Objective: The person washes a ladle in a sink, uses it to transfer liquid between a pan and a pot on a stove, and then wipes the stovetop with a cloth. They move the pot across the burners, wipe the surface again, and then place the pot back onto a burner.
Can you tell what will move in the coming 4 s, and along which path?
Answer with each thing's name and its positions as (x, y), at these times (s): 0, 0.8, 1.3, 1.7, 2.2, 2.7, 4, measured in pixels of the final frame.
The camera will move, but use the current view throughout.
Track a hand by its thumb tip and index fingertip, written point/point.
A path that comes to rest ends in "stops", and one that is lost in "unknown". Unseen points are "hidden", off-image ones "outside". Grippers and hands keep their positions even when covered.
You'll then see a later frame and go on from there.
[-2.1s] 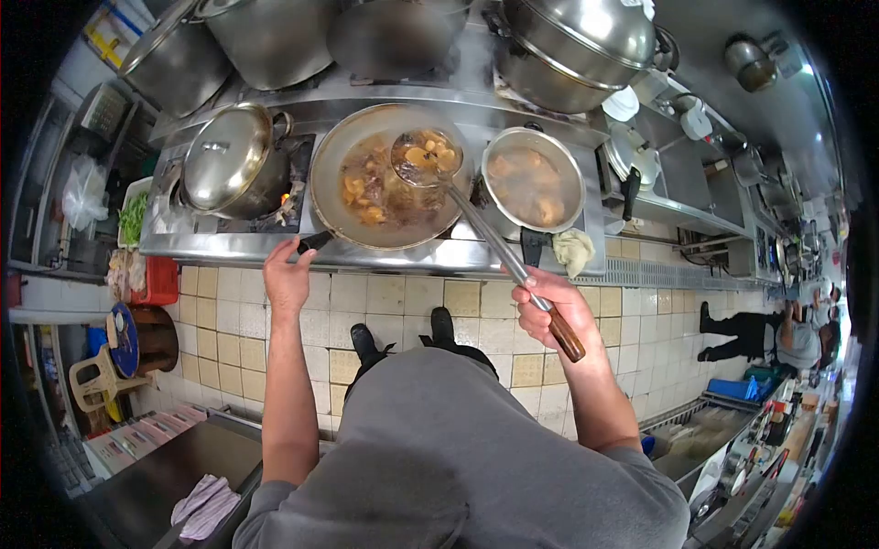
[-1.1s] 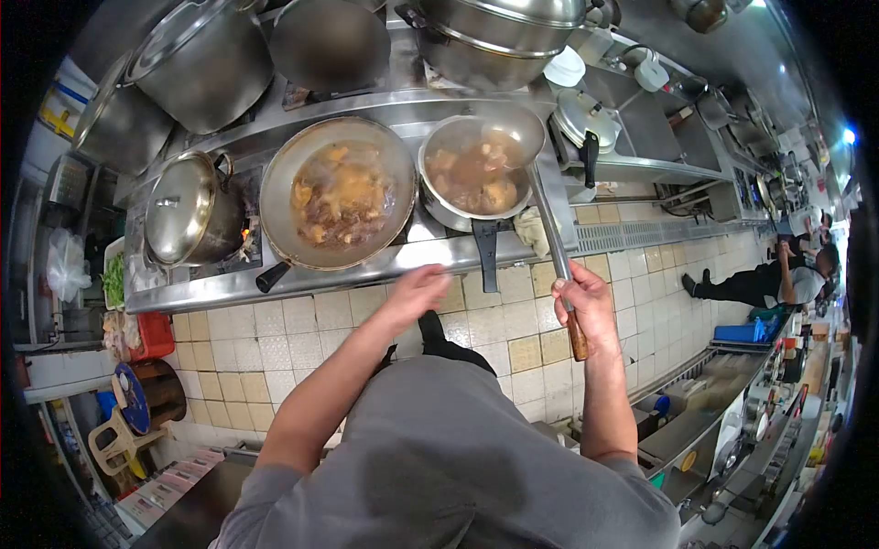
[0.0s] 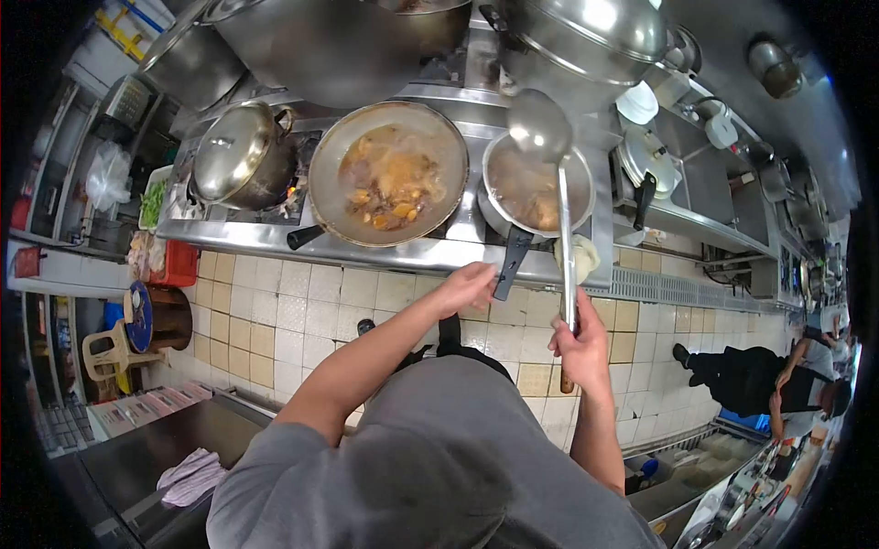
long steel ladle with wooden handle: (564, 220) (414, 254) (389, 254) (405, 242) (473, 235) (581, 259) (425, 199)
left hand: (494, 264)/(495, 271) (302, 244)/(285, 228) (295, 260)/(281, 241) (302, 283)/(289, 264) (308, 267)/(293, 248) (299, 240)/(289, 226) (298, 240)/(286, 227)
right hand: (555, 320)/(566, 287) (442, 298)/(434, 286) (423, 289)/(418, 283) (438, 284)/(432, 277) (514, 294)/(497, 276) (586, 313)/(580, 298) (430, 243)/(434, 215)

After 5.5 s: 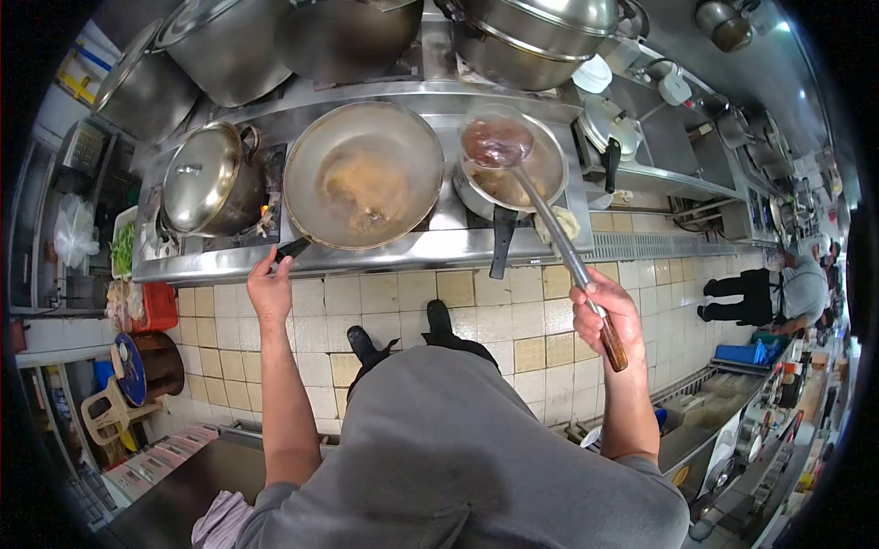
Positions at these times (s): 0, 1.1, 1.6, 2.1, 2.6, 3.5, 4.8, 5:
long steel ladle with wooden handle: (548, 220) (598, 225) (571, 211) (448, 217) (427, 255) (371, 232) (567, 230) (573, 227)
left hand: (288, 256)/(275, 243) (287, 257)/(274, 246) (283, 240)/(284, 246) (293, 244)/(303, 258) (309, 253)/(319, 268) (297, 242)/(306, 258) (295, 326)/(296, 340) (299, 349)/(299, 361)
right hand: (591, 283)/(571, 263) (656, 306)/(649, 260) (615, 286)/(611, 241) (460, 256)/(463, 224) (446, 299)/(439, 284) (406, 264)/(406, 271) (585, 274)/(574, 263) (587, 276)/(579, 261)

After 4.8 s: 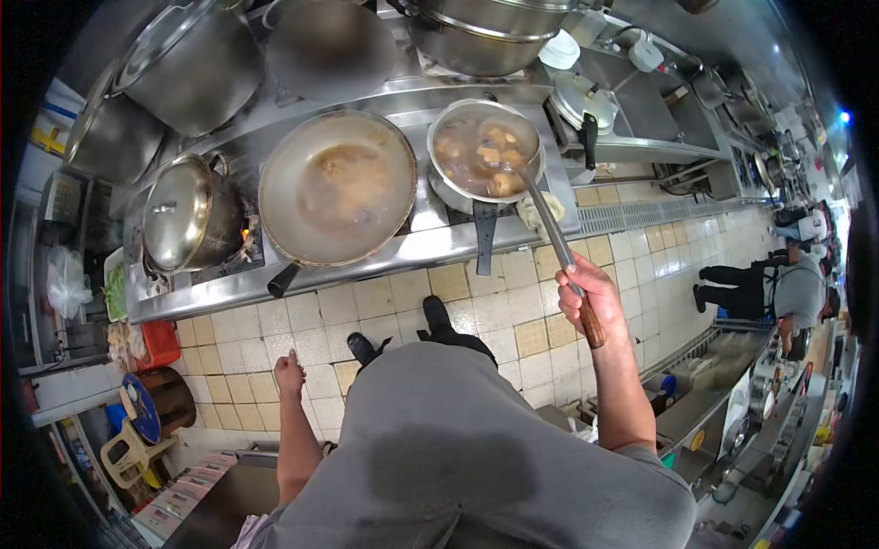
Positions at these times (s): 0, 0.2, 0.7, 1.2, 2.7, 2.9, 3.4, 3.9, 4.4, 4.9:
long steel ladle with wooden handle: (548, 220) (555, 216) (557, 211) (534, 192) (413, 213) (415, 221) (391, 268) (390, 262) (449, 224) (550, 219)
left hand: (292, 346)/(295, 359) (300, 368)/(301, 379) (301, 350)/(303, 358) (278, 302)/(276, 298) (297, 282)/(304, 297) (299, 284)/(306, 299) (302, 276)/(309, 292) (293, 276)/(302, 294) (279, 273)/(303, 300) (271, 300)/(298, 314)
right hand: (572, 263)/(560, 252) (574, 265)/(564, 249) (567, 271)/(566, 244) (542, 273)/(555, 238) (439, 264)/(440, 231) (442, 266)/(438, 239) (429, 294)/(427, 297) (432, 290)/(432, 296) (511, 268)/(482, 258) (579, 263)/(567, 254)

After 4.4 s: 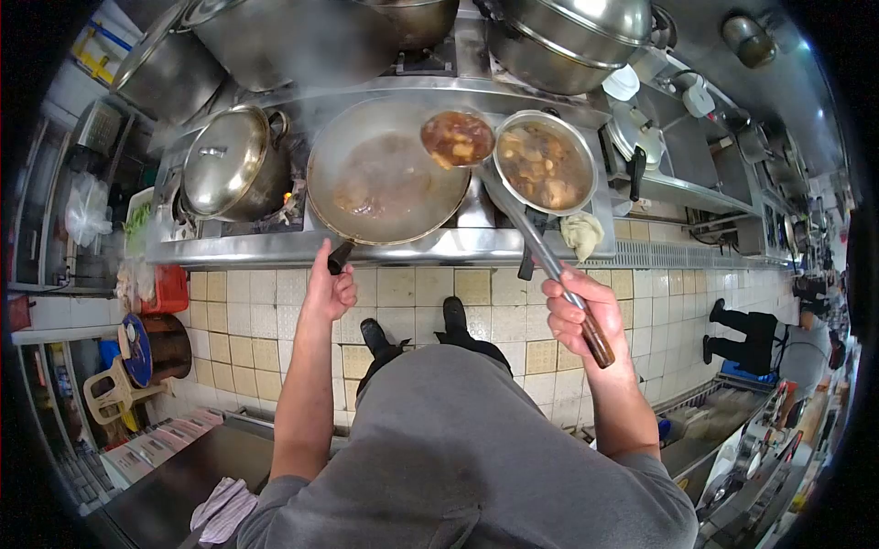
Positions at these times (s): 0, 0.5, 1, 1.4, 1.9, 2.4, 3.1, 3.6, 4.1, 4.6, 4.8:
long steel ladle with wooden handle: (519, 220) (603, 236) (614, 232) (620, 227) (496, 219) (468, 204) (465, 253) (445, 249) (525, 217) (603, 226) (610, 232)
left hand: (325, 238)/(344, 269) (307, 265)/(332, 284) (307, 268)/(332, 286) (323, 233)/(343, 264) (333, 236)/(344, 261) (348, 255)/(354, 276) (354, 256)/(359, 278) (348, 250)/(353, 273) (312, 257)/(342, 286) (317, 300)/(323, 316) (320, 300)/(325, 313)
right hand: (569, 271)/(543, 258) (622, 282)/(612, 271) (616, 290)/(613, 267) (611, 298)/(629, 267) (517, 289)/(525, 253) (487, 260)/(493, 226) (493, 304)/(485, 283) (490, 291)/(481, 290) (576, 268)/(553, 259) (624, 275)/(610, 261) (625, 282)/(615, 264)

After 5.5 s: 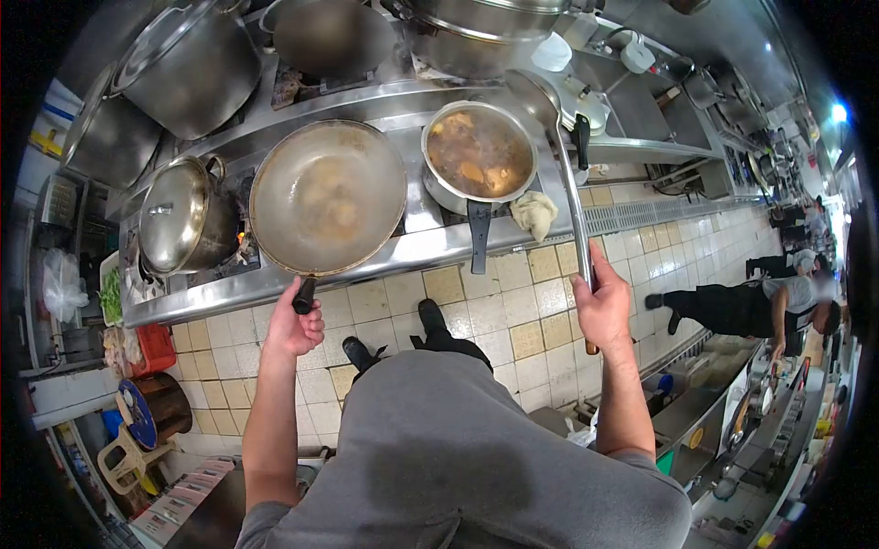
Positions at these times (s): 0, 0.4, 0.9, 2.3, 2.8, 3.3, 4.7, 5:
long steel ladle with wooden handle: (573, 199) (544, 198) (410, 222) (356, 263) (500, 192) (566, 207) (406, 268) (372, 274)
left hand: (294, 274)/(311, 300) (301, 277)/(311, 301) (314, 289)/(321, 308) (316, 281)/(322, 302) (309, 282)/(320, 303) (310, 284)/(321, 301) (322, 293)/(328, 309) (316, 281)/(322, 300)
right hand: (577, 276)/(591, 239) (553, 280)/(566, 239) (451, 289)/(448, 250) (411, 291)/(402, 292) (549, 240)/(525, 223) (571, 267)/(575, 236) (441, 315)/(434, 292) (425, 298)/(417, 300)

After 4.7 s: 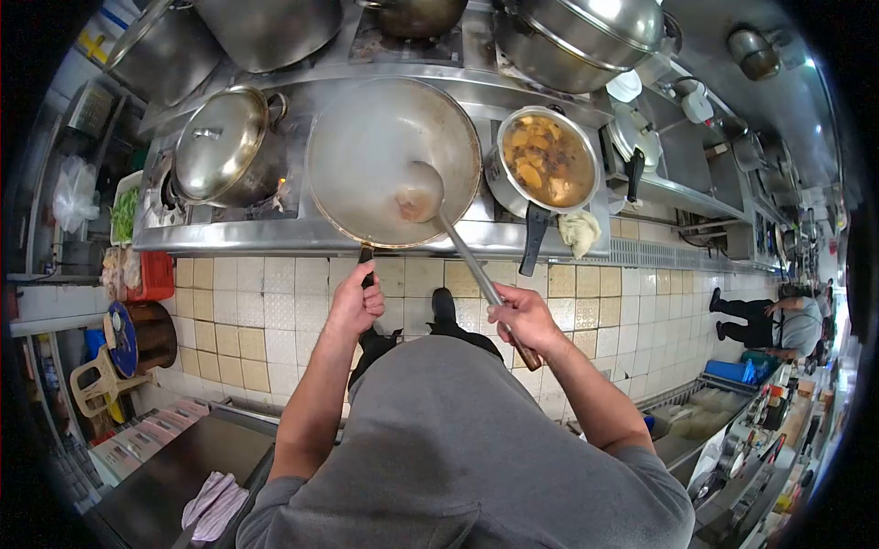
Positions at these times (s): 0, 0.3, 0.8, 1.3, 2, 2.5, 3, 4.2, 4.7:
long steel ladle with wooden handle: (466, 254) (435, 251) (572, 220) (620, 227) (496, 178) (456, 199) (634, 286) (779, 271) (767, 209)
large steel wok with black handle: (394, 163) (396, 160) (398, 166) (408, 168) (380, 220) (367, 268) (463, 383) (761, 252) (732, 161)
left hand: (370, 259)/(371, 276) (368, 245)/(370, 266) (361, 241)/(371, 266) (386, 257)/(387, 272) (374, 309)/(370, 322) (363, 364)/(358, 375) (407, 472)/(412, 488) (739, 276)/(739, 282) (727, 182)/(724, 186)
right hand: (491, 308)/(485, 283) (484, 288)/(473, 287) (613, 277)/(589, 259) (622, 294)/(633, 263) (525, 246)/(528, 210) (512, 240)/(495, 209) (667, 332)/(649, 297) (781, 300)/(779, 288) (770, 235)/(770, 224)

